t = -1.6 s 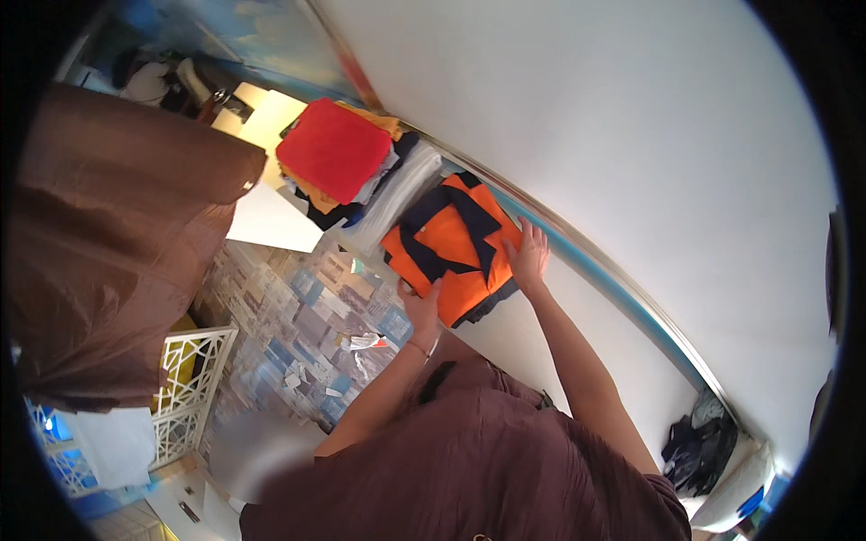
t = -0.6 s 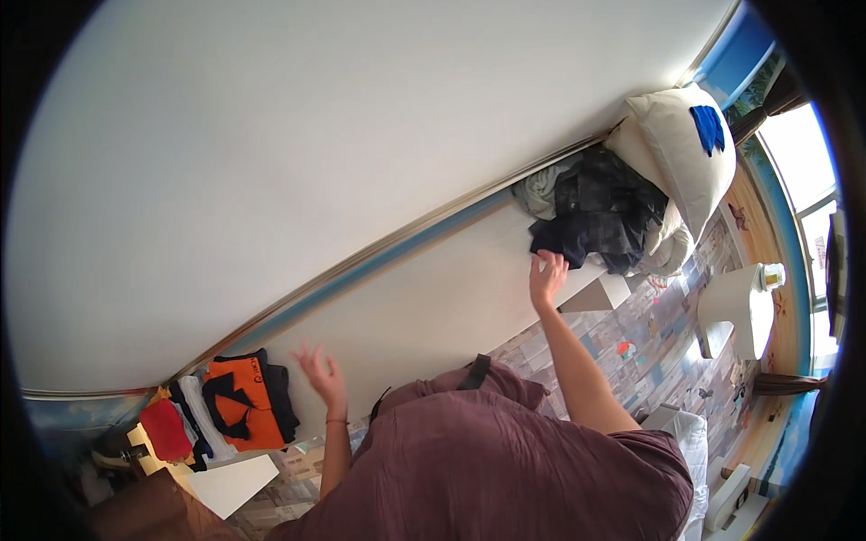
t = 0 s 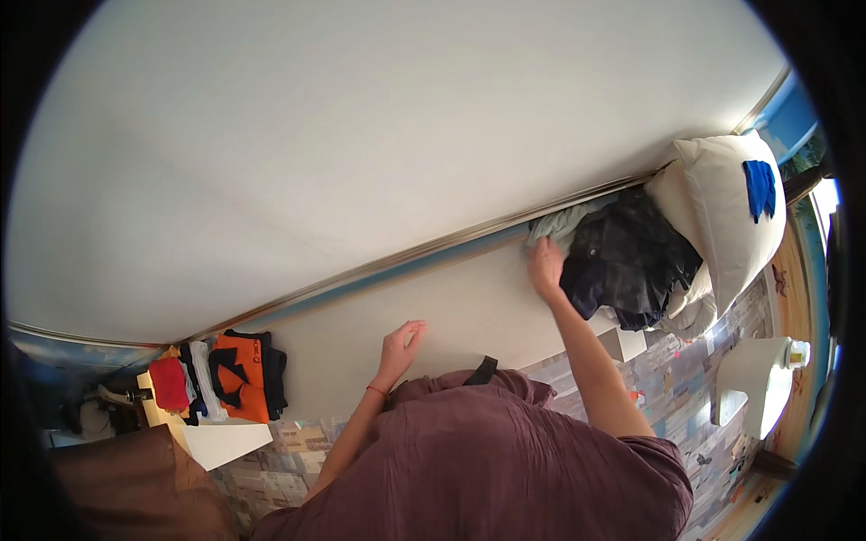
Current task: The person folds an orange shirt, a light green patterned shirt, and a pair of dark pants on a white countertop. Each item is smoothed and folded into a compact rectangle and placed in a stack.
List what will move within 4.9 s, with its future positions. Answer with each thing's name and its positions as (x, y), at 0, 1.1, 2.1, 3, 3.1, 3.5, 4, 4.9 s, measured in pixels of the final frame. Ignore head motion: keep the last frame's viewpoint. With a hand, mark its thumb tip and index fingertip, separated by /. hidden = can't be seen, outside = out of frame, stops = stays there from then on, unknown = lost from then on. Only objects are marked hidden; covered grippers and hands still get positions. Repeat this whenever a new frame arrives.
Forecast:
light green patterned shirt: (556, 227) (443, 308) (434, 307) (426, 311) (425, 313) (425, 317) (430, 317) (456, 357)
left hand: (425, 332)/(427, 323) (415, 328)/(417, 324) (402, 302)/(405, 297) (377, 324)/(382, 314) (378, 321)/(383, 316) (373, 318)/(381, 318) (378, 321)/(365, 323) (399, 341)/(389, 343)
right hand: (531, 252)/(536, 245) (441, 316)/(435, 321) (472, 294)/(480, 280) (480, 258)/(473, 253) (478, 259)/(473, 256) (472, 261)/(484, 273) (478, 275)/(491, 273) (567, 291)/(570, 289)

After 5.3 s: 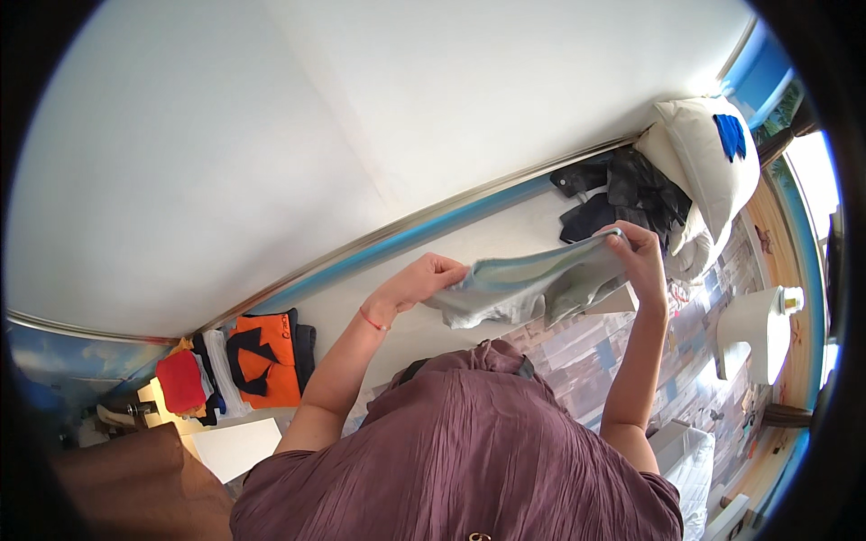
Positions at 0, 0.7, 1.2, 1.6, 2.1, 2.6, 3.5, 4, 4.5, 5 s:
light green patterned shirt: (530, 287) (511, 285) (524, 278) (599, 238) (529, 260) (468, 287) (462, 290) (466, 290) stops
left hand: (469, 266)/(473, 283) (441, 235)/(443, 222) (458, 202)/(460, 205) (528, 143)/(550, 140) (447, 267)/(468, 266) (377, 288)/(397, 279) (453, 323)/(445, 294) (459, 354)/(448, 319) (433, 372)/(450, 355) (434, 373)/(439, 357)
right hand: (603, 237)/(598, 237) (605, 292)/(603, 286) (619, 291)/(616, 296) (675, 273)/(672, 264) (503, 333)/(501, 329) (425, 362)/(423, 351) (501, 284)/(509, 257) (570, 294)/(583, 280) (555, 304)/(559, 316) (567, 291)/(564, 299)

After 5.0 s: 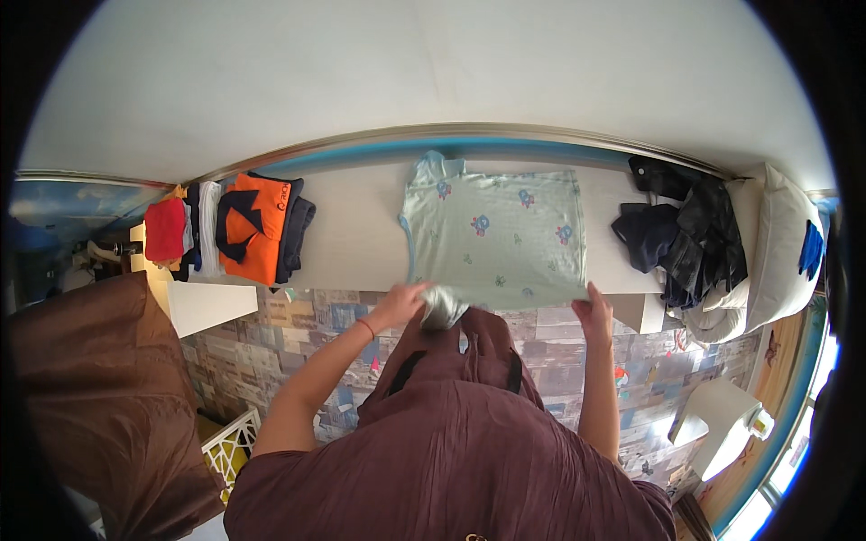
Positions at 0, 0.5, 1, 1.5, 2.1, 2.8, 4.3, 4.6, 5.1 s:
left hand: (423, 299)/(434, 284) (425, 245)/(425, 256) (427, 246)/(427, 252) (426, 251)/(424, 243) (411, 266)/(412, 263) (417, 276)/(431, 271) (415, 186)/(397, 178) (427, 180)/(413, 182) (426, 214)/(412, 207)
right hand: (592, 281)/(584, 287) (473, 294)/(485, 301) (452, 313)/(453, 306) (521, 273)/(524, 269) (565, 261)/(571, 247) (573, 260)/(582, 246) (559, 200)/(565, 178) (558, 190)/(559, 180) (575, 220)/(575, 219)

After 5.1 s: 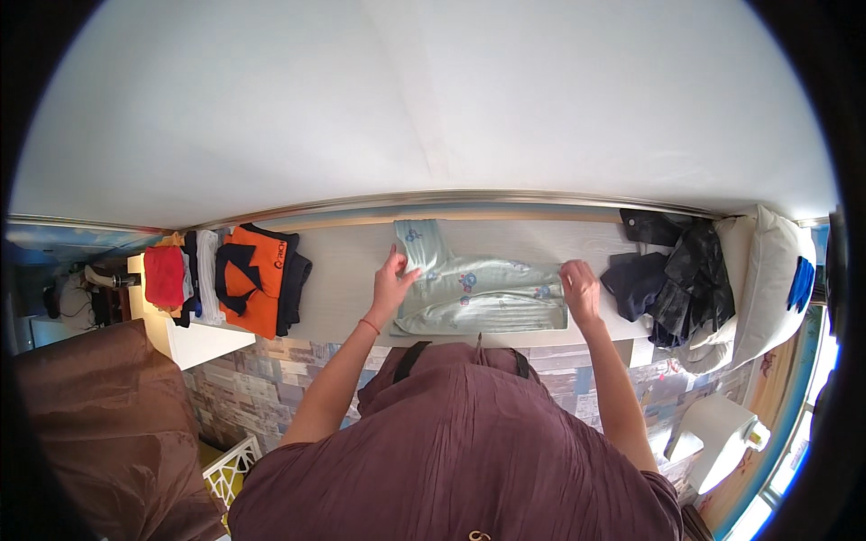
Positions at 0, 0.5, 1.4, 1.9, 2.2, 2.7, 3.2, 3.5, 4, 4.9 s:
left hand: (419, 269)/(406, 262) (420, 283)/(411, 284) (414, 303)/(407, 293) (420, 321)/(450, 308) (420, 322)/(448, 305) (428, 320)/(441, 309) (428, 318)/(441, 310) (429, 320)/(441, 312) (415, 303)/(415, 294) (419, 284)/(424, 270)
right hand: (564, 274)/(564, 273) (457, 259)/(464, 257) (562, 292)/(555, 283) (473, 375)/(472, 362) (495, 321)/(490, 311) (540, 306)/(543, 300) (512, 285)/(512, 282) (520, 294)/(519, 290) (524, 322)/(535, 317) (551, 264)/(556, 256)

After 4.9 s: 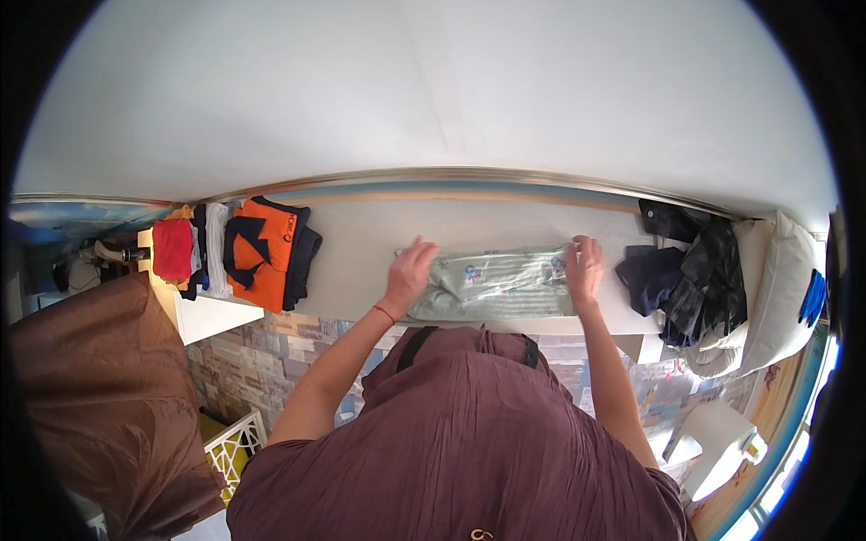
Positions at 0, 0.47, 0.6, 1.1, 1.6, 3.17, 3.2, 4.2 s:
light green patterned shirt: (490, 284) (494, 284) (493, 283) (493, 281) (493, 261) (492, 284) stops
left hand: (431, 263)/(437, 249) (476, 308)/(489, 282) (475, 300)/(486, 274) (470, 293)/(481, 267) (461, 287)/(456, 259) (472, 257)/(478, 267) (471, 259)/(477, 267) (471, 302)/(476, 303)
right hand: (567, 252)/(572, 243) (539, 272)/(552, 245) (568, 261)/(583, 243) (570, 269)/(577, 259) (529, 251)/(519, 239) (520, 268)/(520, 278) (519, 268)/(521, 277) (513, 296)/(518, 295)

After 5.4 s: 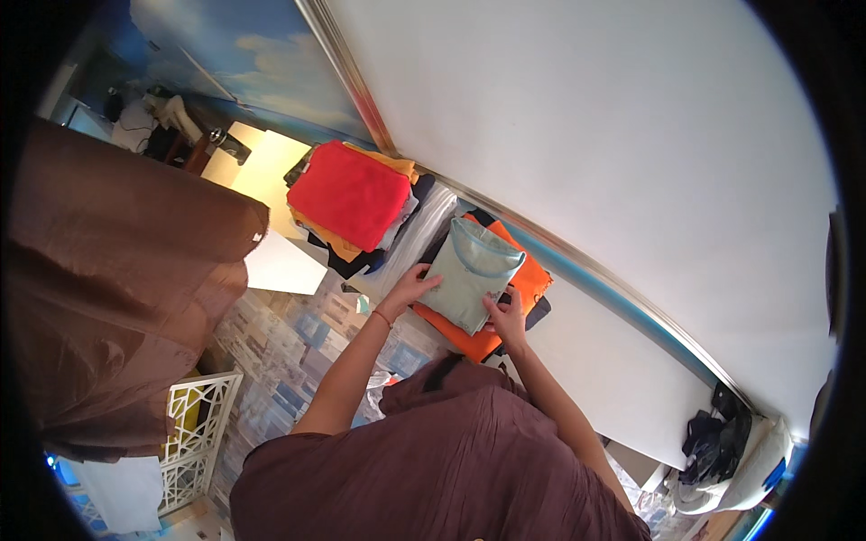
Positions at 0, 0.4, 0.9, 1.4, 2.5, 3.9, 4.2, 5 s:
light green patterned shirt: (472, 273) (479, 280) (556, 344) (632, 372) (601, 367) (593, 367) (600, 369) (600, 368)
left hand: (441, 277)/(436, 271) (458, 279)/(464, 274) (552, 332)/(560, 327) (615, 360)/(630, 350) (604, 351)/(605, 340) (553, 380)/(574, 361) (557, 366)/(569, 339) (564, 340)/(573, 339)
right hand: (484, 299)/(499, 289) (505, 303)/(507, 292) (571, 373)/(568, 363) (607, 393)/(614, 387) (611, 382)/(609, 378) (641, 363)/(646, 355) (653, 367)/(659, 361) (634, 350)/(639, 343)

